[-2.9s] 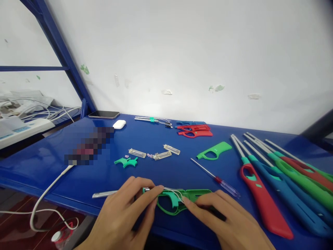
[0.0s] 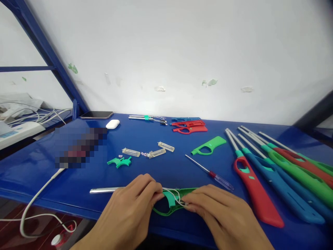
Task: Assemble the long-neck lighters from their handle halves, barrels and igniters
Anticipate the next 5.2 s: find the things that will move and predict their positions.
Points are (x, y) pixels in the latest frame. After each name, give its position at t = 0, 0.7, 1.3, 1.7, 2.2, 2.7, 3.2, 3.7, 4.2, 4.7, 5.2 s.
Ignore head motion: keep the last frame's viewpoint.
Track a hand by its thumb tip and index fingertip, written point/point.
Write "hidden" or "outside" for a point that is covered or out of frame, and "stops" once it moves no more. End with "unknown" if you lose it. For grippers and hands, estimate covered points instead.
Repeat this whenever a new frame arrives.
left hand: (156, 191)/(162, 198) (155, 189)/(161, 197) (155, 192)/(163, 200) (154, 190)/(161, 199) (152, 192)/(162, 198) (142, 199)/(159, 200) (149, 208)/(160, 202) (147, 209)/(166, 203) (158, 213)/(171, 205) (137, 196)/(147, 185) (136, 196)/(142, 199)
right hand: (194, 199)/(183, 207) (185, 197)/(188, 206) (188, 195)/(190, 207) (189, 196)/(188, 208) (189, 198)/(183, 208) (191, 200)/(181, 206) (194, 206)/(180, 201) (194, 210)/(179, 199) (190, 213)/(177, 208) (191, 211)/(177, 204) (194, 210)/(179, 202)

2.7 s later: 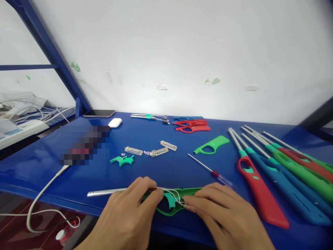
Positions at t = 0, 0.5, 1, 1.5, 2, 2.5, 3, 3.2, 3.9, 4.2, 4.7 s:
left hand: (145, 197)/(162, 198) (152, 206)/(163, 200) (150, 207)/(169, 201) (161, 211)/(175, 204) (140, 194)/(150, 183) (139, 194)/(145, 197) (130, 198)/(149, 198) (126, 200)/(148, 199) (125, 199)/(147, 206) (146, 194)/(154, 196) (159, 187)/(173, 188)
right hand: (194, 199)/(184, 205) (198, 205)/(183, 200) (198, 209)/(182, 197) (194, 212)/(180, 207) (195, 210)/(180, 203) (198, 209)/(182, 201) (197, 207)/(181, 200) (197, 211)/(182, 202) (199, 208)/(182, 200) (198, 207)/(181, 201) (201, 205)/(183, 200)

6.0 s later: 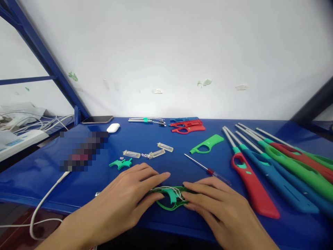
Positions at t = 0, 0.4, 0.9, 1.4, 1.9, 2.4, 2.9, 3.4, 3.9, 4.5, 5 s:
clear plastic gas tank: (157, 153) (157, 153) (157, 153) (157, 153) (157, 153) (157, 153) (157, 153) (157, 153) (156, 156) (190, 141) (191, 144)
left hand: (160, 191)/(172, 175) (148, 193)/(160, 190) (145, 191)/(163, 193) (142, 192)/(160, 192) (140, 196)/(166, 192) (139, 204)/(165, 191) (144, 196)/(164, 187) (111, 155)/(118, 154) (113, 156)/(120, 158) (125, 157)/(122, 156) (117, 150)/(118, 155)
right hand: (191, 200)/(180, 198) (198, 197)/(174, 191) (201, 198)/(173, 193) (206, 201)/(174, 193) (205, 199)/(176, 193) (187, 208)/(175, 193) unknown

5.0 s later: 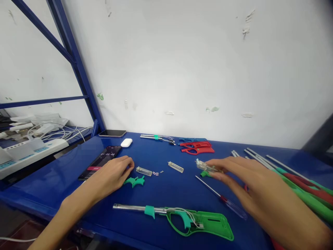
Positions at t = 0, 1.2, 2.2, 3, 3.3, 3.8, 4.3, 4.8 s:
clear plastic gas tank: (207, 167) (194, 173) (193, 176) (179, 174) (177, 173) (176, 173) (176, 170) (201, 181)
small white plastic valve lever: (133, 168) (171, 164) (179, 171) (170, 172) (169, 172) (167, 175) (170, 173) (188, 174)
left hand: (133, 165)/(133, 170) (173, 161)/(174, 164) (181, 169)/(180, 174) (178, 171)/(158, 173) (175, 172)/(151, 176) (169, 174)/(146, 177) (175, 171)/(152, 175) (183, 176)/(185, 175)
right hand: (218, 171)/(206, 168) (197, 180)/(191, 174) (198, 179)/(191, 178) (202, 178)/(176, 167) (201, 177)/(176, 168) (197, 176)/(172, 167) (201, 173)/(178, 166) (202, 185)/(191, 181)

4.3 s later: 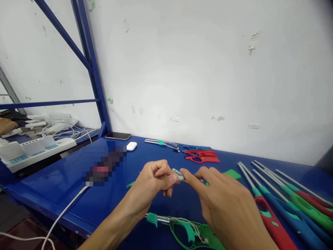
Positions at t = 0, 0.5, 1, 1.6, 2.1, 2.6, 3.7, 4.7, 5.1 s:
green lighter handle half with metal barrel and trigger: (188, 231) (188, 231) (191, 230) (194, 232) (193, 233) (195, 233) (197, 237) stops
clear plastic gas tank: (182, 177) (206, 191) (211, 191) (206, 232) (206, 235) (219, 218) (217, 226) (214, 227) (212, 228)
small white plastic valve lever: (176, 179) (193, 182) (202, 186) (197, 232) (198, 235) (210, 215) (206, 226) (203, 225) (201, 225)
left hand: (181, 178)/(157, 180) (189, 184)/(190, 183) (182, 210)/(193, 218) (180, 225)/(193, 229) (185, 219)/(195, 214) (190, 216)/(194, 229) (192, 219)/(196, 230) (184, 219)/(192, 237) (185, 218)/(193, 235)
right hand: (207, 183)/(183, 173) (208, 195)/(197, 190) (212, 209)/(211, 205) (212, 227)/(201, 234) (214, 224)/(196, 224) (212, 223)/(216, 228) (215, 229)/(206, 221) (213, 233)/(202, 221) (212, 232)/(202, 231)

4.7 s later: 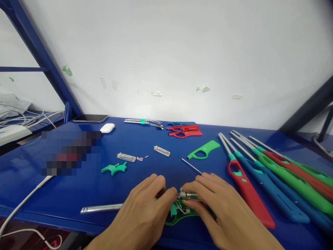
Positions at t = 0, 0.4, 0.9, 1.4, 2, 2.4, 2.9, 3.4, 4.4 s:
green lighter handle half with metal barrel and trigger: (174, 210) (174, 210) (174, 211) (174, 212) (174, 212) (174, 213) (177, 215) (179, 216) (180, 216)
clear plastic gas tank: (191, 195) (190, 196) (191, 195) (190, 194) (192, 195) (190, 196) (197, 199) (201, 211) (203, 210)
small white plastic valve lever: (181, 195) (180, 195) (181, 195) (180, 195) (182, 195) (180, 196) (186, 201) (189, 210) (191, 211)
left hand: (163, 193)/(171, 207) (163, 193)/(171, 205) (167, 196)/(176, 201) (165, 196)/(174, 207) (171, 196)/(178, 196) (162, 197)/(177, 202) (168, 203)/(179, 199) (185, 225)/(179, 213) (181, 222)/(181, 213)
right hand: (190, 200)/(180, 192) (189, 199)/(180, 200) (192, 196)/(181, 193) (191, 198)/(181, 197) (191, 198)/(182, 194) (190, 200)/(180, 199) (193, 202)/(183, 191) (200, 211)/(192, 210) (210, 214)/(194, 216)

